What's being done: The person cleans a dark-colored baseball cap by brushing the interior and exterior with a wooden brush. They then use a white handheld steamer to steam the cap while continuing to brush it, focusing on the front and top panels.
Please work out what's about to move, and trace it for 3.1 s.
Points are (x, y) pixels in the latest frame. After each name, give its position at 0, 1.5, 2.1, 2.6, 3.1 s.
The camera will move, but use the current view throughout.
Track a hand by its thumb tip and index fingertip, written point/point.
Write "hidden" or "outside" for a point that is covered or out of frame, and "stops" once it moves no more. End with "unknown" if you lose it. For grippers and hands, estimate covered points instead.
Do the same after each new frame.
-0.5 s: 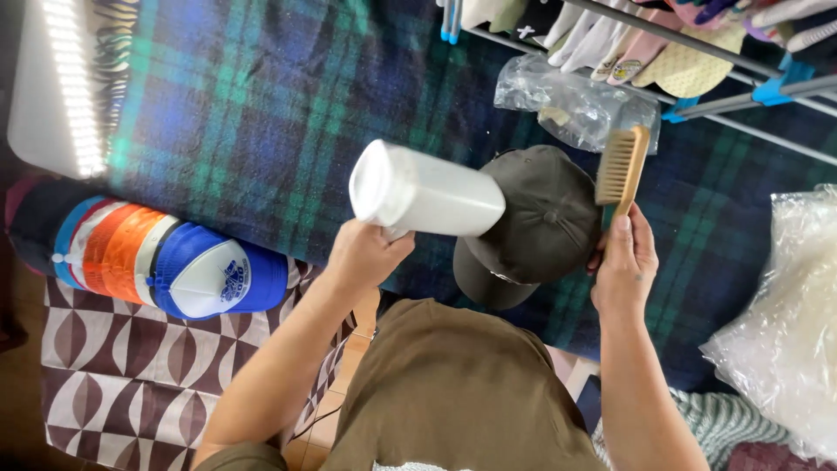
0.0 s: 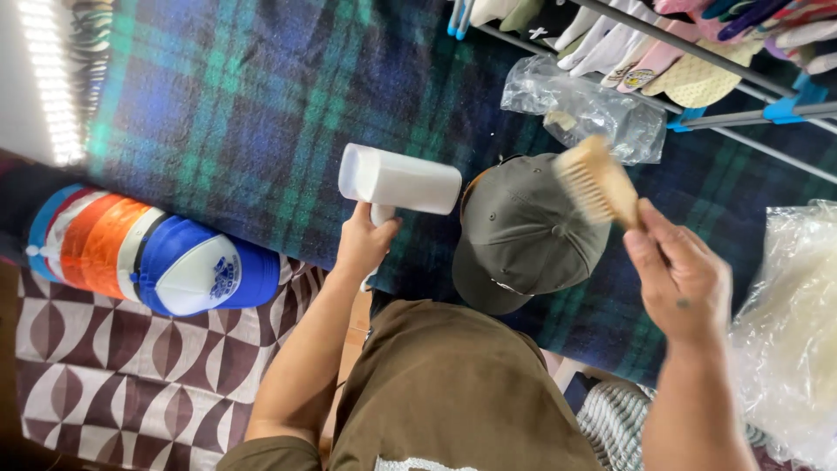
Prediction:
white handheld steamer: (398, 182) (420, 174) (399, 182) (617, 158) (515, 98)
wooden brush: (602, 186) (630, 176) (635, 175) (633, 207) (633, 177)
left hand: (395, 221)/(383, 199) (402, 213)/(393, 202) (387, 228)/(375, 202) (522, 188)/(526, 161) (467, 124)/(467, 112)
right hand: (633, 239)/(644, 209) (636, 221)/(634, 205) stops

